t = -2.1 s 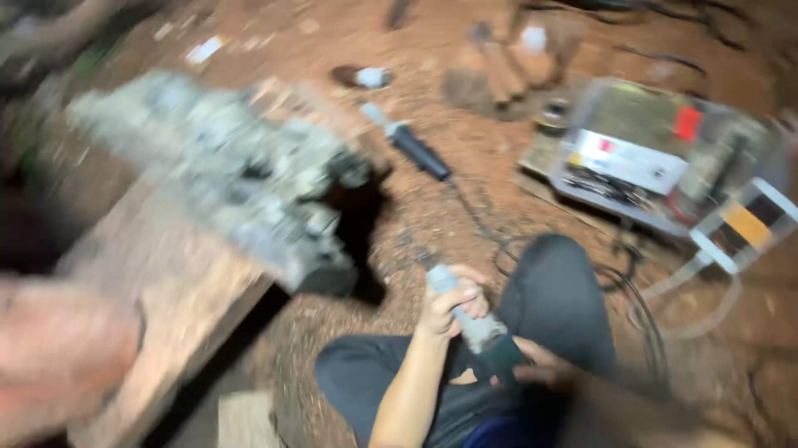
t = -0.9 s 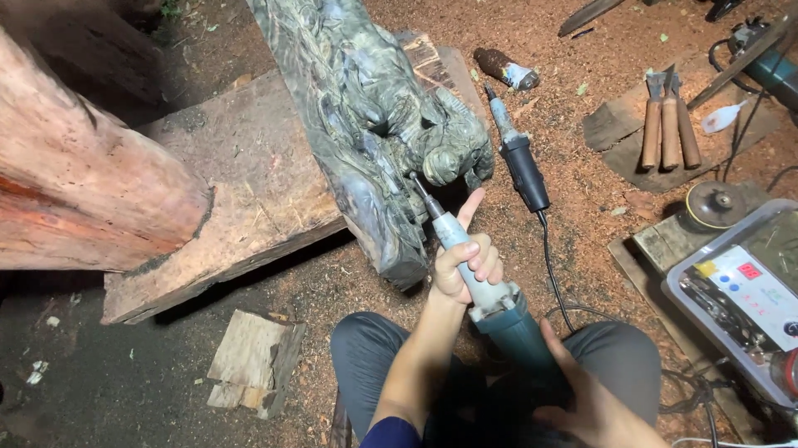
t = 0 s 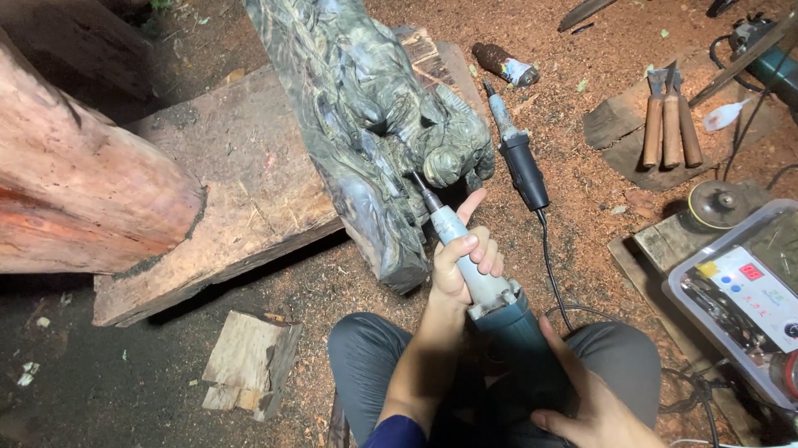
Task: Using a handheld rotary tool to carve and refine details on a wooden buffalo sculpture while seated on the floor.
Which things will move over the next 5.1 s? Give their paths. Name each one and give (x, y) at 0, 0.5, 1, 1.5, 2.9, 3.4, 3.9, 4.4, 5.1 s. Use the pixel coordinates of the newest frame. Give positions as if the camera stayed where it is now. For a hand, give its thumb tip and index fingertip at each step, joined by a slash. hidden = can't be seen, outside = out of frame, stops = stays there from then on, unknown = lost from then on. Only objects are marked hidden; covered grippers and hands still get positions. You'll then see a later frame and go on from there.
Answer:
teal and silver rotary grinder: (501, 314) (500, 314) (500, 316) (492, 305) (505, 314) (502, 307) (505, 302) (516, 298) (522, 295)
right hand: (537, 422)/(542, 322) (541, 423)/(542, 329) (530, 416)/(545, 328) (534, 415)/(533, 321) (541, 407)/(549, 322) (540, 405)/(547, 325) (548, 403)/(536, 353) (574, 395)/(560, 305) (579, 393)/(568, 307)

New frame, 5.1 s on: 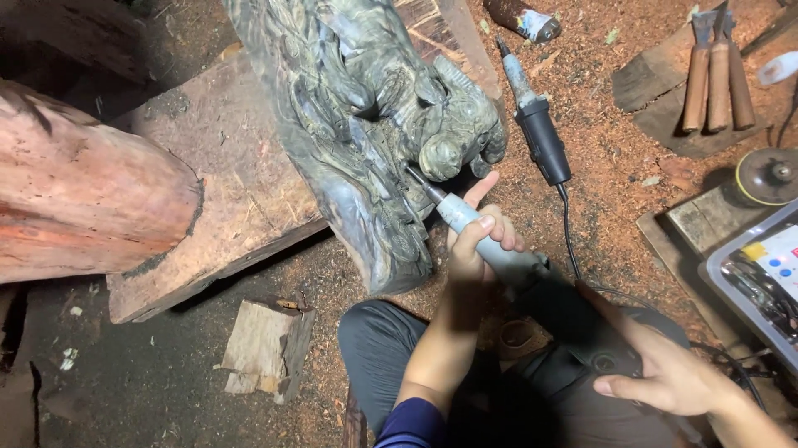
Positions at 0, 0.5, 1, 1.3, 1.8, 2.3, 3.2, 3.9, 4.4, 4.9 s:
teal and silver rotary grinder: (539, 284) (543, 285) (545, 284) (545, 283) (545, 280) (548, 277) (551, 271) (550, 266) (559, 268) (565, 284)
left hand: (489, 220)/(492, 175) (492, 220)/(494, 175) (487, 217)/(493, 178) (485, 217)/(492, 178) (488, 216)/(492, 179) (491, 214)/(492, 176) (494, 210)/(494, 171) (492, 207)/(493, 174) (502, 211)/(497, 169) (508, 224)/(496, 168)
right hand: (601, 387)/(591, 292) (607, 387)/(595, 293) (618, 386)/(599, 290) (623, 386)/(603, 290) (625, 382)/(601, 286) (631, 382)/(599, 280) (625, 362)/(598, 269) (631, 363)/(601, 270) (634, 366)/(608, 274) (633, 377)/(610, 280)

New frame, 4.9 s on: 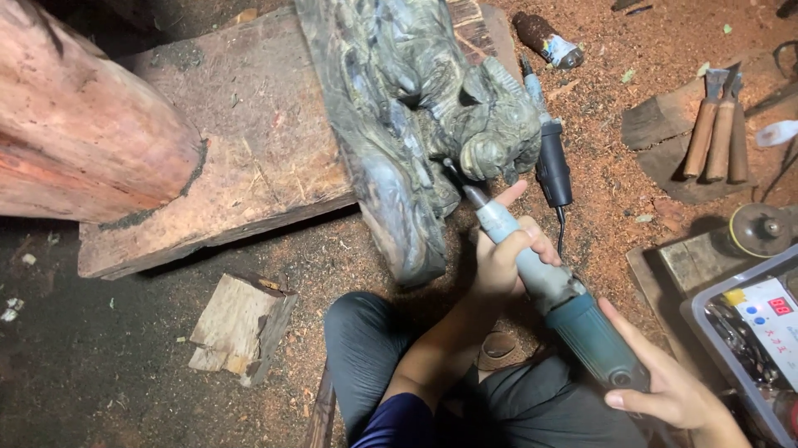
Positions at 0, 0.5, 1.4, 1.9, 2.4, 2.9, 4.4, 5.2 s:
teal and silver rotary grinder: (567, 306) (547, 308) (538, 294) (544, 301) (540, 300) (537, 296) (532, 294) (533, 289)
left hand: (528, 238)/(523, 183) (528, 243)/(526, 237) (517, 226)/(519, 217) (527, 234)/(514, 173) (522, 231)/(512, 172) (518, 230)/(519, 222) (516, 223)/(504, 172) (510, 224)/(512, 215)
right hand: (614, 404)/(603, 309) (562, 387)/(586, 309) (556, 372)/(577, 294) (556, 374)/(584, 299) (551, 369)/(579, 295) (548, 368)/(571, 293) stops

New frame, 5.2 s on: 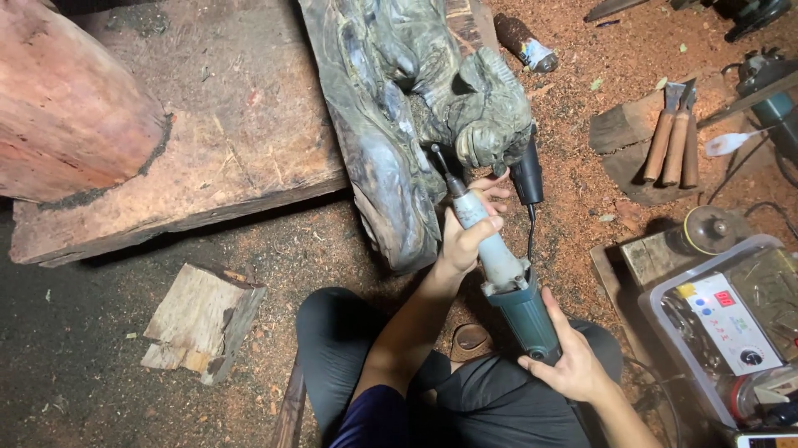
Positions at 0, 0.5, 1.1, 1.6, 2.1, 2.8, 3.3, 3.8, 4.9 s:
teal and silver rotary grinder: (514, 289) (549, 433) (547, 437) (539, 318) (527, 302) stops
left hand: (496, 226)/(497, 217) (575, 368)/(583, 355) (575, 376)/(586, 363) (521, 243)/(522, 242) (510, 230)/(507, 226) (507, 231)/(506, 226) (507, 232)/(511, 227) (507, 233)/(509, 228) (502, 231)/(504, 224)
right hand: (526, 366)/(545, 293) outside/(553, 409) outside/(544, 424) (546, 398)/(578, 325) (537, 379)/(566, 306) (540, 379)/(566, 307) (542, 379)/(565, 307) (543, 381)/(566, 309) (547, 386)/(565, 310)

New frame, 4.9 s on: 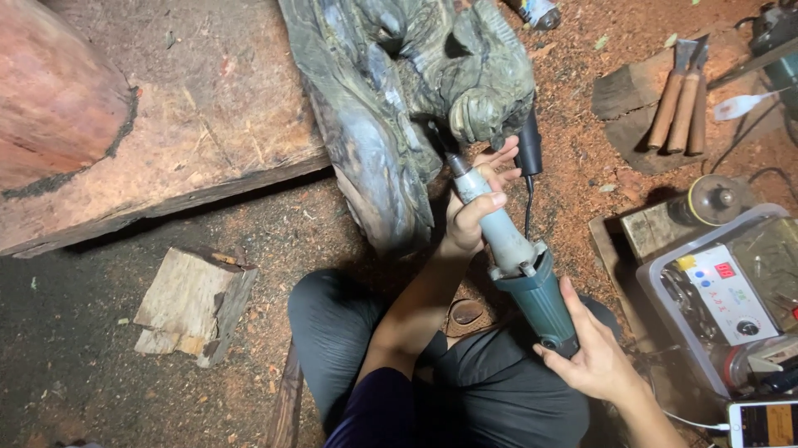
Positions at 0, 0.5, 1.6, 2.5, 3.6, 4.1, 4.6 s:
teal and silver rotary grinder: (525, 273) (529, 273) (533, 271) (541, 356) (621, 115) (576, 118) (595, 112)
left hand: (499, 201)/(502, 194) (499, 203)/(499, 197) (497, 202)/(502, 192) (559, 291)/(570, 283) (362, 325)/(339, 302) unknown
right hand: (543, 355)/(564, 280) (546, 356)/(567, 284) (553, 357)/(571, 289) outside/(570, 423) (604, 158)/(641, 134) (561, 140)/(586, 138) (580, 116)/(595, 113)

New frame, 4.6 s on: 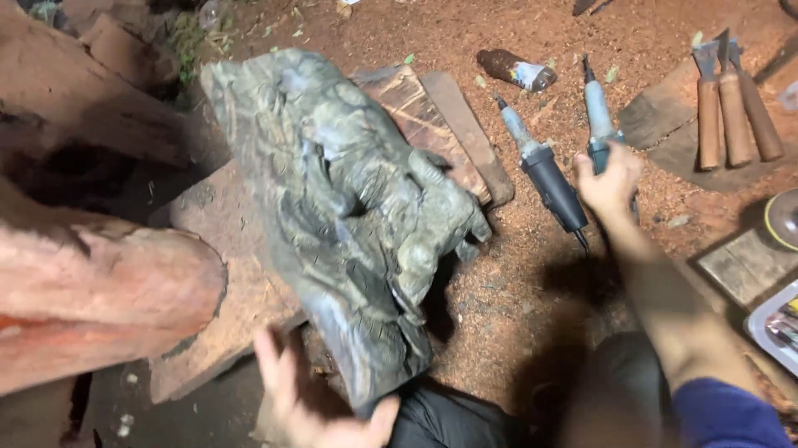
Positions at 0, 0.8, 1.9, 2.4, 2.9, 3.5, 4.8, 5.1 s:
teal and silver rotary grinder: (606, 144) (589, 194) stops
gray-green wooden buffalo sculpture: (339, 212) (337, 217) (339, 280) hidden hidden (372, 204) (374, 191) (375, 184)
pale layered wood block: (264, 423) (264, 423) (264, 423) (264, 423) (277, 404) outside (226, 285) (222, 276)
right hand: (584, 158)/(602, 149) (451, 237)/(444, 180) unknown

